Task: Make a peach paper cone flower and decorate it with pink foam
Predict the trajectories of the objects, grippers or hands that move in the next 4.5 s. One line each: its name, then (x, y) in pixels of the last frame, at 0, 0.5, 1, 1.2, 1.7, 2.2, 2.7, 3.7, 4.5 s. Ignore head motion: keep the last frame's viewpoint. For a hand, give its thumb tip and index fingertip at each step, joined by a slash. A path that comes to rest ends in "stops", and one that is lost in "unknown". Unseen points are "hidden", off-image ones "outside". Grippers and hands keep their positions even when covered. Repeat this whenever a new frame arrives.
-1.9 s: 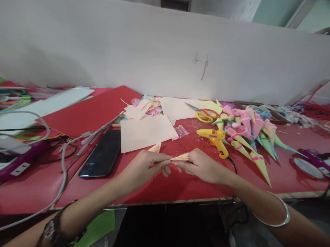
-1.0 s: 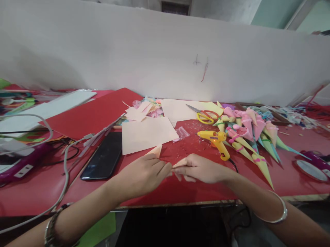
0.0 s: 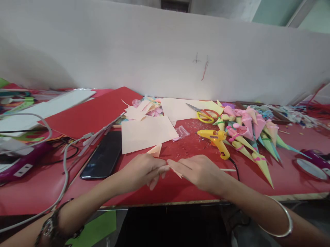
peach folded paper piece: (176, 170) (177, 168) (170, 170) (170, 167) (170, 168) (170, 162) (169, 163) hidden (149, 139)
peach folded paper piece: (156, 150) (156, 150) (156, 150) (156, 150) (156, 150) (156, 150) (156, 150) (156, 150) (169, 152)
thin wooden stick: (223, 169) (220, 168) (215, 160) (215, 160) (215, 157) (215, 154) (211, 146) (205, 150) (194, 160)
left hand: (170, 167)/(160, 184) (170, 175)/(157, 176) (169, 166)/(156, 190) (168, 165)/(157, 188) (167, 170)/(154, 183) (167, 161)/(158, 183) (165, 163)/(165, 188) unknown
right hand: (178, 170)/(169, 164) (174, 173)/(171, 179) (178, 171)/(174, 163) (177, 169)/(178, 167) (177, 168)/(181, 169) (177, 163)/(179, 158) (176, 163)/(174, 155) (188, 152)/(186, 150) (179, 164)/(178, 159)

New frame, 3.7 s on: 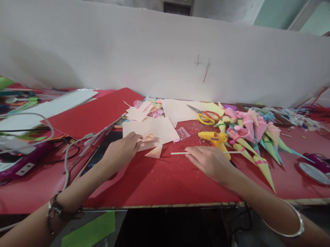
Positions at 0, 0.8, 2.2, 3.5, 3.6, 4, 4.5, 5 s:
peach folded paper piece: (155, 152) (169, 154) (178, 152) (181, 151) (187, 153) (194, 148) (174, 142) (176, 145)
thin wooden stick: (206, 152) (194, 162) (177, 155) (219, 138) (219, 136) (222, 134) (200, 139) (179, 154)
right hand: (189, 154)/(187, 152) (180, 165)/(179, 161) (179, 160)/(181, 172) (237, 113)/(239, 119) (237, 114)/(238, 120) (238, 121)/(228, 123) (225, 129)/(226, 114) (185, 154)/(185, 157)

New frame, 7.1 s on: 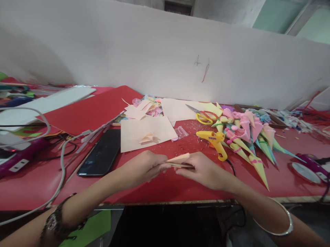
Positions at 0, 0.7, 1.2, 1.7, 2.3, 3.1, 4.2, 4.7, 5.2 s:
peach folded paper piece: (179, 159) (180, 162) (179, 166) (183, 165) (179, 169) (171, 172) (164, 170) (148, 162) (161, 166)
thin wooden stick: (178, 164) (202, 168) (223, 172) (226, 169) (227, 166) (223, 161) (213, 154) hidden hidden
left hand: (170, 165)/(158, 176) (170, 167)/(163, 172) (172, 164)/(167, 180) (173, 163)/(165, 170) (173, 161)/(157, 182) (167, 169)/(153, 193) (159, 166)/(153, 192) (141, 170)/(136, 178) (155, 172)/(149, 180)
right hand: (177, 171)/(165, 168) (175, 167)/(176, 179) (175, 169)/(170, 171) (181, 165)/(174, 166) (183, 170)/(174, 163) (179, 173)/(173, 163) (169, 171)/(172, 165) (193, 117)/(188, 119) (177, 154)/(170, 143)

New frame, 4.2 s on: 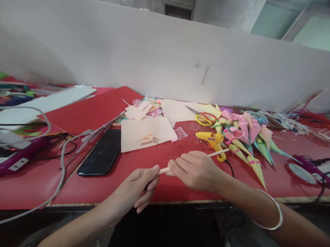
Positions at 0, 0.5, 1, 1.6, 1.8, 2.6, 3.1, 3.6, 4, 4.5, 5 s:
peach folded paper piece: (148, 139) (148, 139) (148, 139) (148, 139) (148, 139) (148, 139) (148, 139) (148, 139) (149, 137) (156, 148) (157, 156)
peach folded paper piece: (164, 170) (147, 162) (159, 165) (161, 172) (166, 167) (169, 161) (168, 161) (172, 166) stops
thin wooden stick: (212, 154) hidden hidden (180, 115) stops
left hand: (160, 166)/(153, 191) (142, 170)/(136, 178) (155, 171)/(149, 179) (161, 165)/(164, 160) (158, 163)/(163, 157) (164, 168)/(169, 168) (161, 167)/(166, 166) (148, 160)/(154, 158) (146, 138)/(146, 136) (153, 148)/(154, 149) (149, 161)/(155, 162)
right hand: (170, 171)/(172, 165) (192, 118)/(188, 120) (177, 154)/(170, 143) (170, 172)/(166, 167) (176, 168)/(171, 159) (174, 170)/(172, 158) (175, 171)/(171, 161) (180, 169)/(180, 171) (179, 170)/(180, 171) (182, 168)/(179, 167) (183, 166)/(181, 160)

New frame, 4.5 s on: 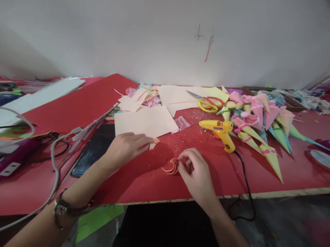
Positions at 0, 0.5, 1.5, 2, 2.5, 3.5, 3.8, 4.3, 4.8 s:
peach folded paper piece: (154, 143) (154, 152) (167, 165) (189, 155) (189, 159) (183, 165) (183, 166) (183, 166) (185, 161)
peach folded paper piece: (173, 167) (173, 167) (173, 162) (173, 160) (172, 167) (174, 166) (174, 164) (175, 165) (163, 152)
left hand: (149, 143)/(151, 144) (145, 159)/(152, 159) unknown
right hand: (183, 164)/(179, 163) (184, 161)/(181, 155) (179, 159)/(174, 159) (198, 151)/(195, 151) (196, 156)/(193, 154) (189, 161)/(186, 161) (189, 162)/(186, 162) (190, 162)/(187, 162) (204, 159)/(201, 156)

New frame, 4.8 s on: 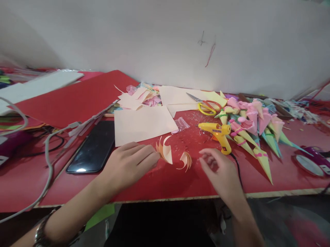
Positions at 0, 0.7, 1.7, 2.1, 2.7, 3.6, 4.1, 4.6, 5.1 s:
peach folded paper piece: (165, 150) (176, 129) (167, 124) (169, 126) stops
yellow hot glue gun: (218, 130) (215, 129) (201, 119) (201, 121) (200, 121) (200, 120) stops
left hand: (153, 157)/(152, 162) (168, 132)/(164, 137) (155, 125)/(158, 129) (159, 127)/(160, 131) stops
right hand: (202, 159)/(200, 156) (214, 139)/(218, 138) (196, 132)/(204, 132) (201, 133)/(207, 135) (203, 133)/(205, 132) (203, 132)/(205, 132) (203, 131)/(203, 130) (203, 130)/(204, 131) (200, 130)/(206, 131)

